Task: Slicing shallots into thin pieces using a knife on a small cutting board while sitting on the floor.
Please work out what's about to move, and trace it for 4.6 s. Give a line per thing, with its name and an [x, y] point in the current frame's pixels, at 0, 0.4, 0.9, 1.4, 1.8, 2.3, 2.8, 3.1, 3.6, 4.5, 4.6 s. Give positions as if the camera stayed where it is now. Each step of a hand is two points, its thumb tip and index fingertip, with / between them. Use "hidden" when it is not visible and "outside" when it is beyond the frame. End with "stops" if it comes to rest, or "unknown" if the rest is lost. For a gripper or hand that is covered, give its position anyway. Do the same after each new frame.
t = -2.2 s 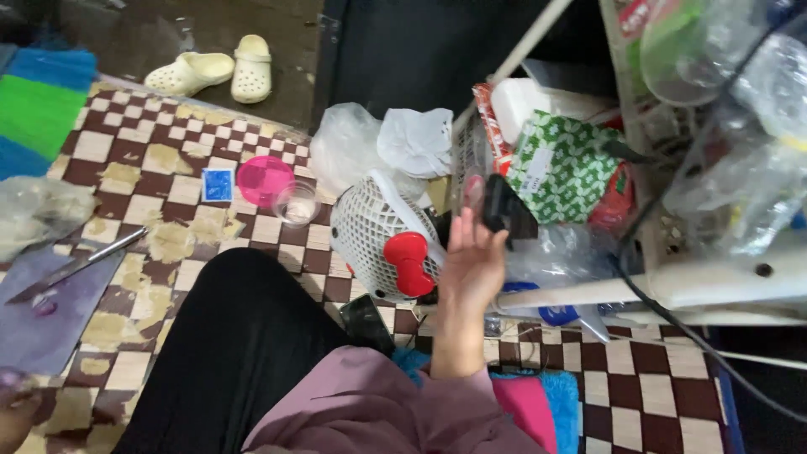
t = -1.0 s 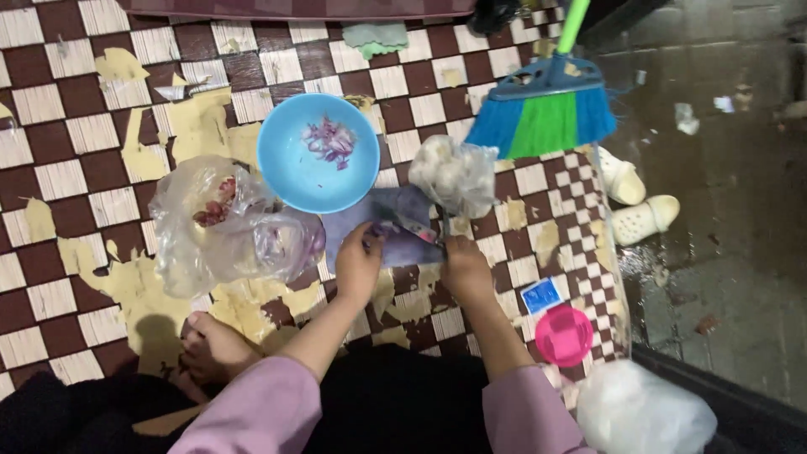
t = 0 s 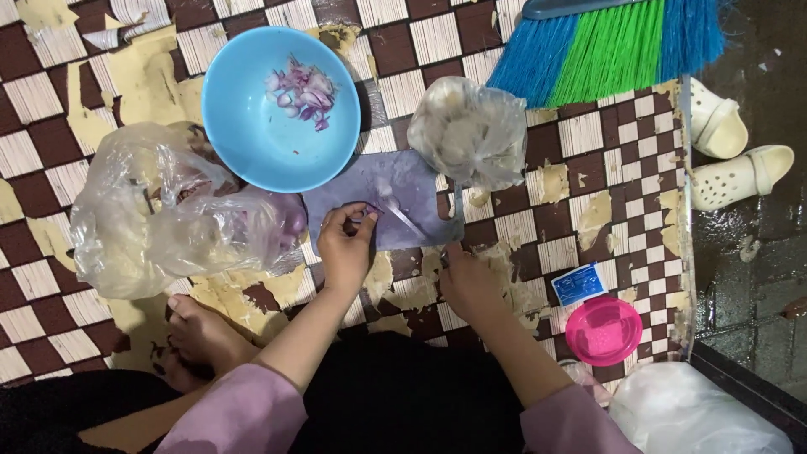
small kitchen knife: [415, 228] [406, 234] [405, 234] [414, 235] [403, 233] [402, 235] [409, 240] [408, 238] [404, 233] [389, 215] [394, 221]
right hand: [454, 270]/[450, 253] [446, 273]/[443, 261] [442, 270]/[445, 260] [447, 273]/[453, 261] [426, 264]/[435, 269] [422, 266]/[435, 276] [418, 270]/[436, 275] [415, 270]/[434, 270] [409, 263]/[428, 271] [393, 246]/[413, 241] [400, 249]/[419, 243]

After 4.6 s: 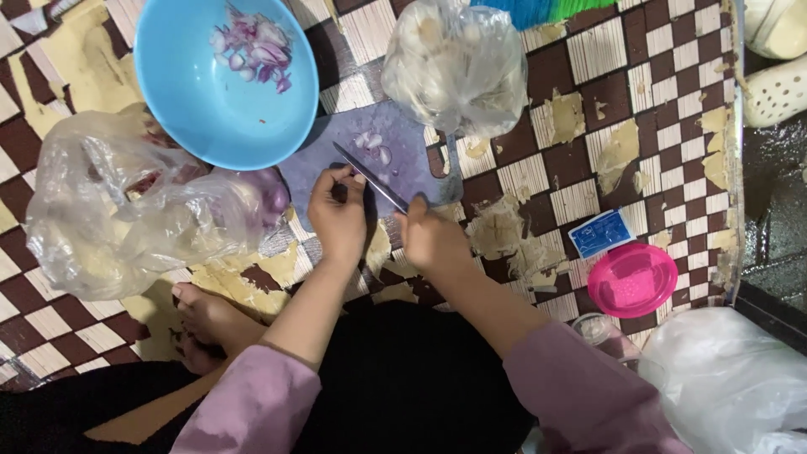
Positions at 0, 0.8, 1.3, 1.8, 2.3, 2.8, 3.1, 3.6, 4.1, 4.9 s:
small kitchen knife: [381, 188] [385, 181] [378, 181] [383, 182] [393, 170] [396, 169] [395, 186] [394, 195] [390, 190] [373, 181]
left hand: [358, 177]/[353, 171] [357, 181]/[354, 173] [361, 184]/[349, 172] [361, 184]/[370, 140] [366, 183]/[333, 143] [363, 177]/[353, 167] [366, 176]/[362, 174] stops
right hand: [398, 214]/[419, 204] [402, 213]/[426, 203] [399, 212]/[424, 199] [401, 212]/[425, 194] [411, 206]/[433, 202] [414, 205]/[433, 204] [413, 218]/[432, 217] [412, 225]/[434, 222] [404, 221]/[428, 222] [396, 212]/[418, 196]

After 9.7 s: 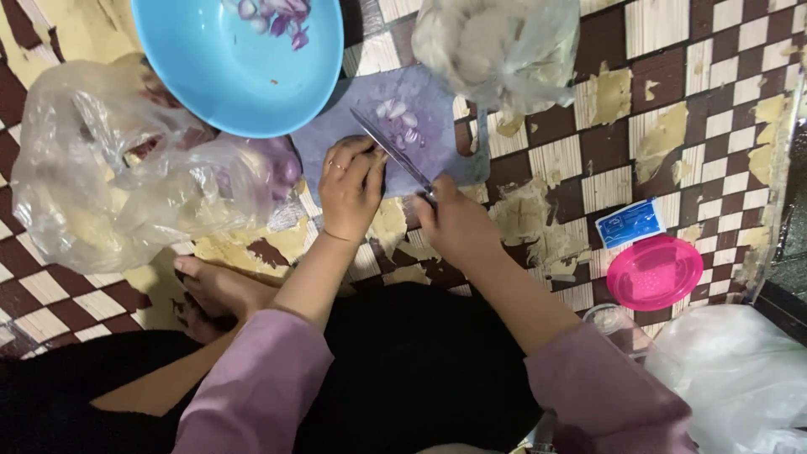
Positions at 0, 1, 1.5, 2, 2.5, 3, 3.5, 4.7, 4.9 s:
small kitchen knife: [402, 159] [414, 176] [409, 177] [409, 173] [410, 177] [400, 161] [400, 161] [400, 167] [398, 170]
right hand: [421, 202]/[438, 191] [442, 214]/[458, 213] [439, 213]/[454, 214] [440, 212]/[451, 216] [440, 212]/[453, 218] [425, 202]/[444, 205] [421, 201]/[447, 205] [427, 204]/[442, 205] [429, 204]/[443, 206]

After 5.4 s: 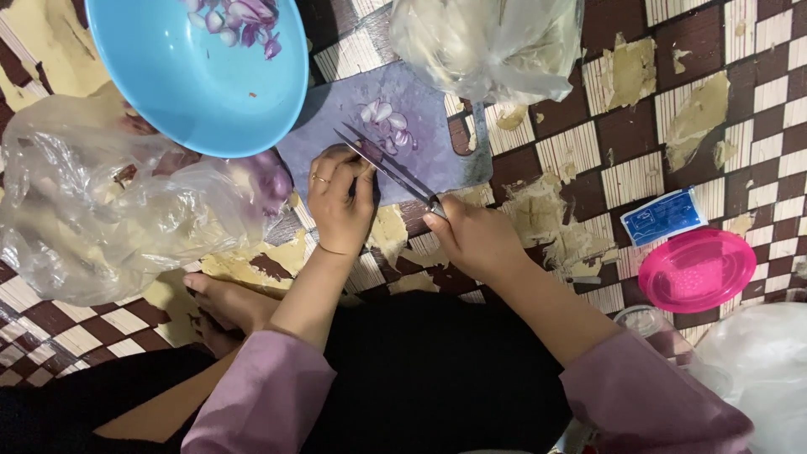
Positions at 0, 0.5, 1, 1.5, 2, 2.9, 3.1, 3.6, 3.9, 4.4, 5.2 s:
small kitchen knife: [397, 179] [399, 180] [388, 173] [393, 176] [394, 175] [384, 168] [387, 168] [389, 171] [387, 170] [383, 166] [389, 171]
right hand: [429, 218]/[449, 211] [428, 216]/[449, 219] [415, 212]/[441, 213] [424, 216]/[447, 220] [423, 218]/[447, 220] [411, 208]/[438, 205] [414, 209]/[443, 198] [420, 211]/[445, 208] [416, 211]/[443, 209] [409, 205]/[435, 205] [420, 209]/[444, 211]

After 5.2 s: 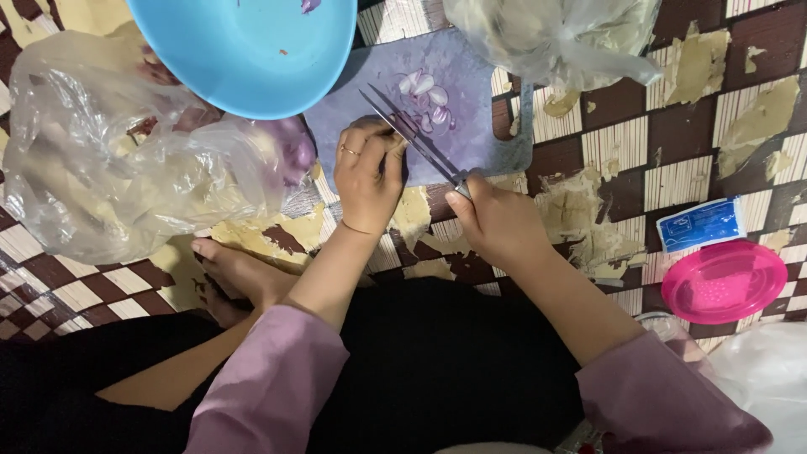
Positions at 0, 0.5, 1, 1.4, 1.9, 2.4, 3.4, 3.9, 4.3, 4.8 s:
small kitchen knife: [422, 151] [421, 149] [414, 140] [428, 146] [428, 147] [427, 145] [428, 143] [425, 138] [425, 137] [420, 134]
right hand: [453, 196]/[474, 200] [451, 195]/[474, 200] [436, 187]/[462, 188] [450, 193]/[476, 194] [451, 196]/[475, 201] [450, 196]/[475, 202] [450, 190]/[469, 202] [446, 188]/[469, 192] [449, 187]/[471, 200] [446, 182]/[468, 200]

